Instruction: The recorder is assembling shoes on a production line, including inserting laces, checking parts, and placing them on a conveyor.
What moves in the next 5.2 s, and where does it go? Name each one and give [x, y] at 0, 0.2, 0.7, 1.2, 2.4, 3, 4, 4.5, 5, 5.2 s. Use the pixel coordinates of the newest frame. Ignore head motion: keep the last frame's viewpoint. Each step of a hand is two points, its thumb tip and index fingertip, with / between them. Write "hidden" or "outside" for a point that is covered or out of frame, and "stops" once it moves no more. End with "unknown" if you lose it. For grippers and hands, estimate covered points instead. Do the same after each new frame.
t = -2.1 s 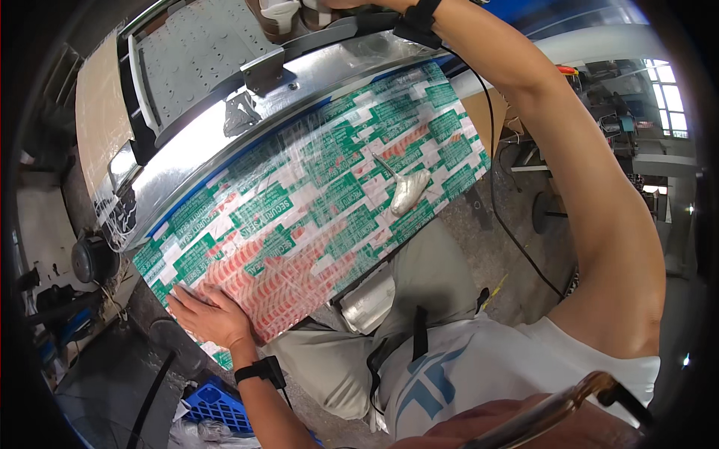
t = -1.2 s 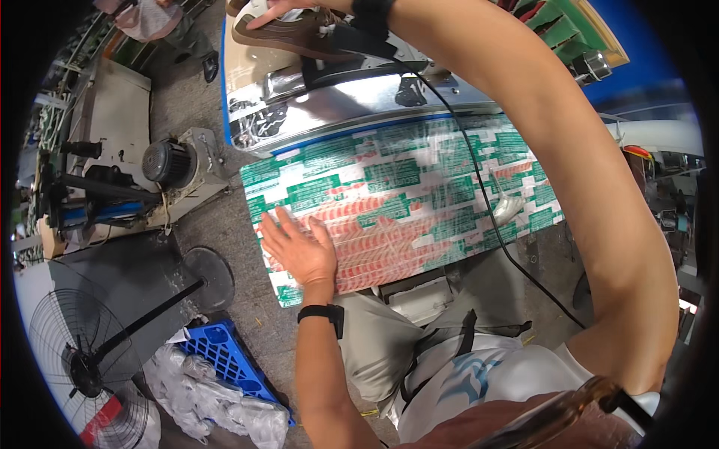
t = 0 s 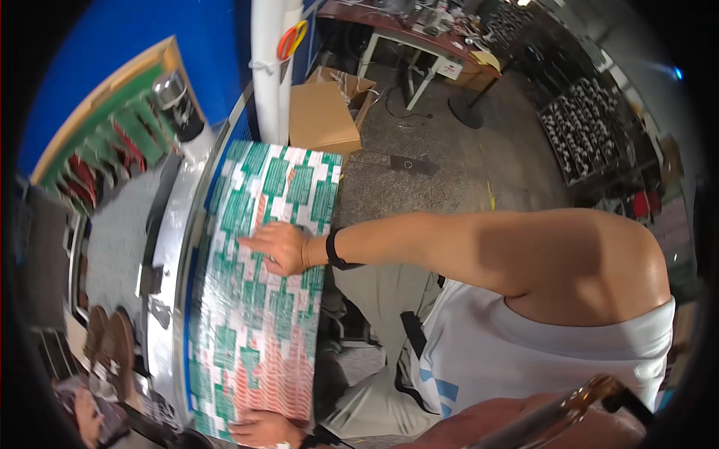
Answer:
right hand: [270, 258]/[243, 236] [270, 257]/[242, 233] [269, 256]/[241, 233] [274, 251]/[245, 229] [271, 242]/[242, 227] stops

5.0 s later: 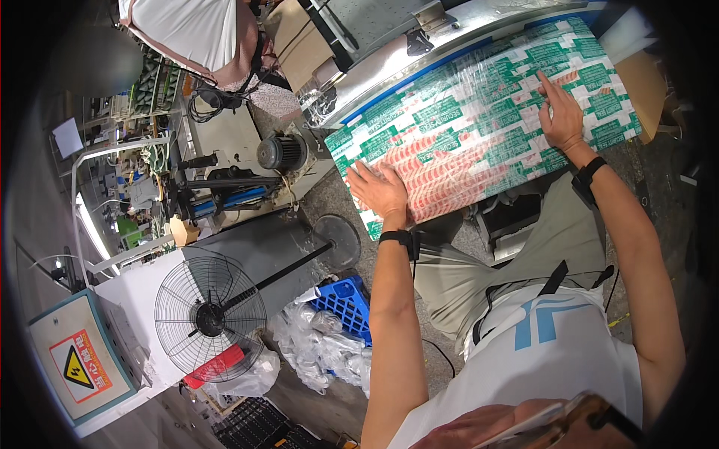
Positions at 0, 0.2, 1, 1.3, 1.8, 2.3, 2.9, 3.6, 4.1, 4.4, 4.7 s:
brown sneaker with green last: hidden hidden [464, 120] [464, 120] [464, 120] [475, 119] [502, 149] [491, 146] [436, 156] [494, 146] [486, 143]
left hand: [383, 165]/[355, 163] [383, 165]/[355, 162] [383, 164]/[355, 161] [384, 166]/[355, 162] [375, 166]/[350, 163] [485, 145]/[445, 125] [471, 154]/[451, 140] [480, 161]/[457, 148] [455, 157]/[389, 173] [520, 146]/[452, 131] [505, 135]/[436, 134]
right hand: [548, 104]/[540, 72] [549, 103]/[541, 71] [549, 102]/[540, 70] [548, 104]/[540, 71] [533, 104]/[531, 72] [535, 105]/[534, 75] [541, 100]/[542, 73] unknown

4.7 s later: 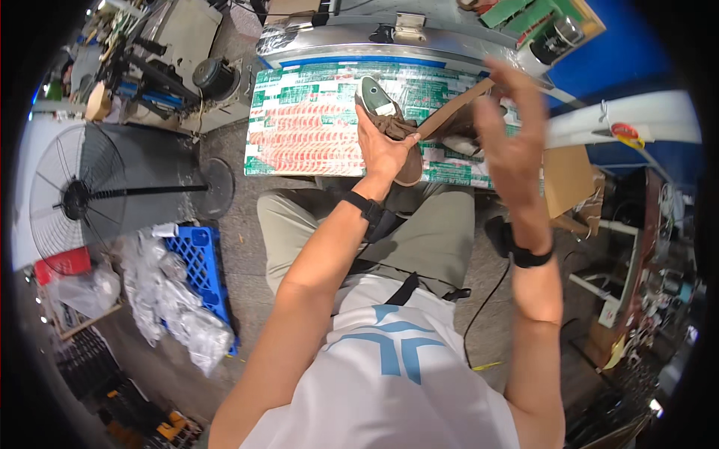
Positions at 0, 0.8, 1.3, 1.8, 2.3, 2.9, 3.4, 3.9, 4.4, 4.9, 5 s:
brown sneaker with green last: [391, 127] [331, 152] [329, 154] [310, 158] [307, 158] [312, 159] [297, 165] [317, 158] stops
brown sneaker with green last: [461, 114] [468, 115] [384, 109] [348, 120] stops
left hand: [412, 139]/[354, 108] [350, 160]/[311, 131] [328, 160]/[325, 157] [320, 174]/[318, 171] [361, 264]/[361, 259] [322, 149]/[324, 151] [292, 161]/[308, 169] [319, 146]/[325, 138] [331, 150]/[329, 143] stops
right hand: [476, 113]/[494, 73] [435, 114]/[446, 118] [414, 157]/[417, 124] [347, 166]/[344, 144] [348, 158]/[348, 143] [346, 149]/[346, 145] [343, 145]/[337, 136] [348, 145]/[345, 136] [347, 143]/[343, 136] [355, 140]/[354, 132] [348, 142]/[345, 134]

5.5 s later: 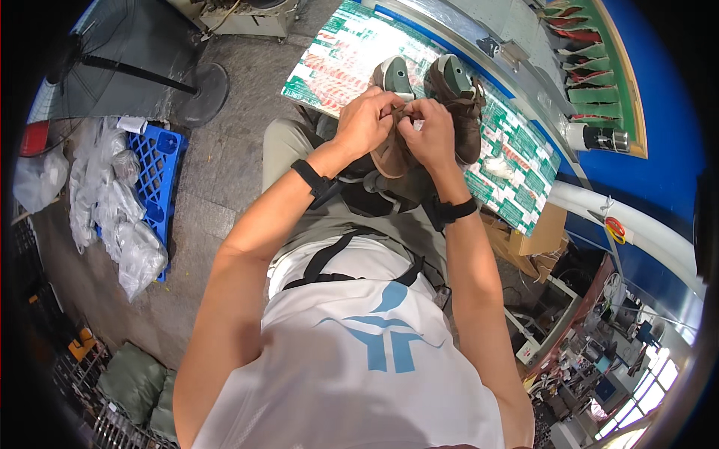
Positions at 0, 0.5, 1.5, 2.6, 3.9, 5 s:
awl with white wrapped handle: [498, 167] [499, 175] [501, 190] [370, 169] [429, 163] [423, 167]
left hand: [391, 118]/[396, 108] [410, 101]/[412, 100] [399, 105]/[389, 60] [400, 104]/[388, 54] [405, 96]/[407, 80] [402, 104]/[406, 81]
right hand: [412, 113]/[412, 107] [481, 77]/[476, 74] [517, 172]/[498, 171] [352, 183]/[355, 153] [404, 166]/[426, 132] [399, 168]/[422, 137]

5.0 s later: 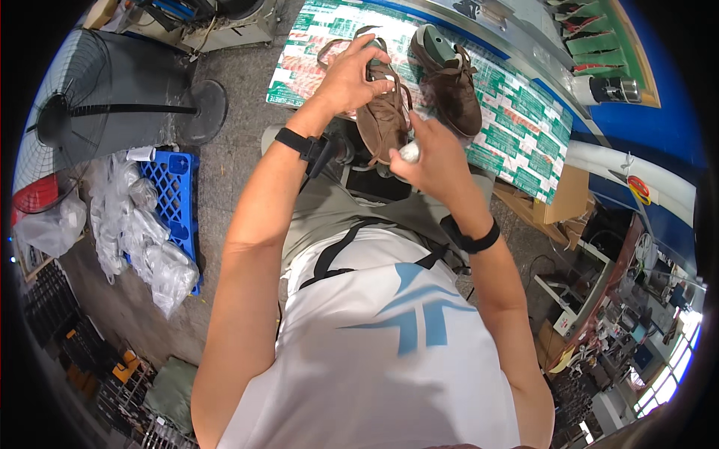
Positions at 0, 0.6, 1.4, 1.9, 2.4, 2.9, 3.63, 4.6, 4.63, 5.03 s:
awl with white wrapped handle: [409, 152] [431, 154] [424, 173] [389, 152] [386, 174] [428, 145] [460, 153] [445, 145] [448, 145] [484, 131]
brown sneaker with green last: [380, 103] [383, 109] [381, 109] [380, 104] [379, 106] [382, 110] [331, 93] outside stops
brown sneaker with green last: [447, 82] [447, 82] [447, 82] [447, 82] [447, 82] [447, 82] [447, 82] [425, 88] [424, 88] [421, 94]
left hand: [386, 87]/[385, 63] [389, 81]/[387, 65] [381, 71]/[385, 65] [373, 91]/[389, 66] [367, 90]/[385, 68] [373, 93]/[390, 68] [339, 93]/[328, 82] [420, 79]/[399, 55] [419, 86]/[400, 58] [402, 112]/[398, 118]
right hand: [392, 155]/[411, 118] [417, 161]/[439, 128] [407, 178]/[425, 133] [378, 161]/[389, 116] [373, 181]/[381, 135] [414, 152]/[415, 128] [432, 152]/[456, 113] [429, 141]/[445, 121] [431, 141]/[448, 120] [470, 128]/[497, 109]

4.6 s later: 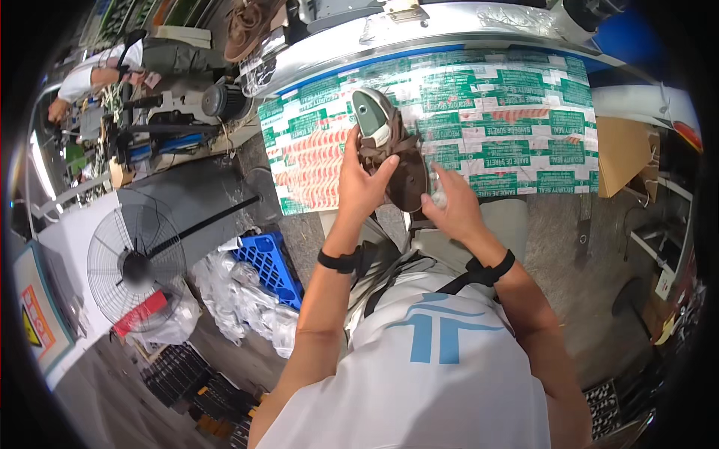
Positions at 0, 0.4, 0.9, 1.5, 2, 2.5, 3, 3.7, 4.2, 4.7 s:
awl with white wrapped handle: [438, 196] [480, 150] hidden hidden hidden [483, 171] [483, 171] [448, 191] [425, 183] [419, 187]
brown sneaker with green last: [391, 149] [394, 152] [393, 148] [394, 145] [377, 175] [389, 156] [390, 151] stops
left hand: [382, 152]/[357, 128] [384, 182]/[387, 186] [357, 163]/[349, 152] [383, 159]/[389, 156] [440, 297]/[442, 289] [427, 251]/[425, 238] [385, 148]/[392, 135] [391, 148]/[390, 139] [397, 146]/[394, 139] [402, 146]/[399, 138]
right hand: [425, 196]/[437, 160] [470, 147]/[488, 111] [470, 138]/[486, 104] [474, 140]/[489, 105] [475, 139]/[489, 105] [414, 149]/[403, 119] [535, 135]/[517, 98] [448, 186]/[443, 169] [417, 181]/[414, 166] [420, 184]/[417, 170]

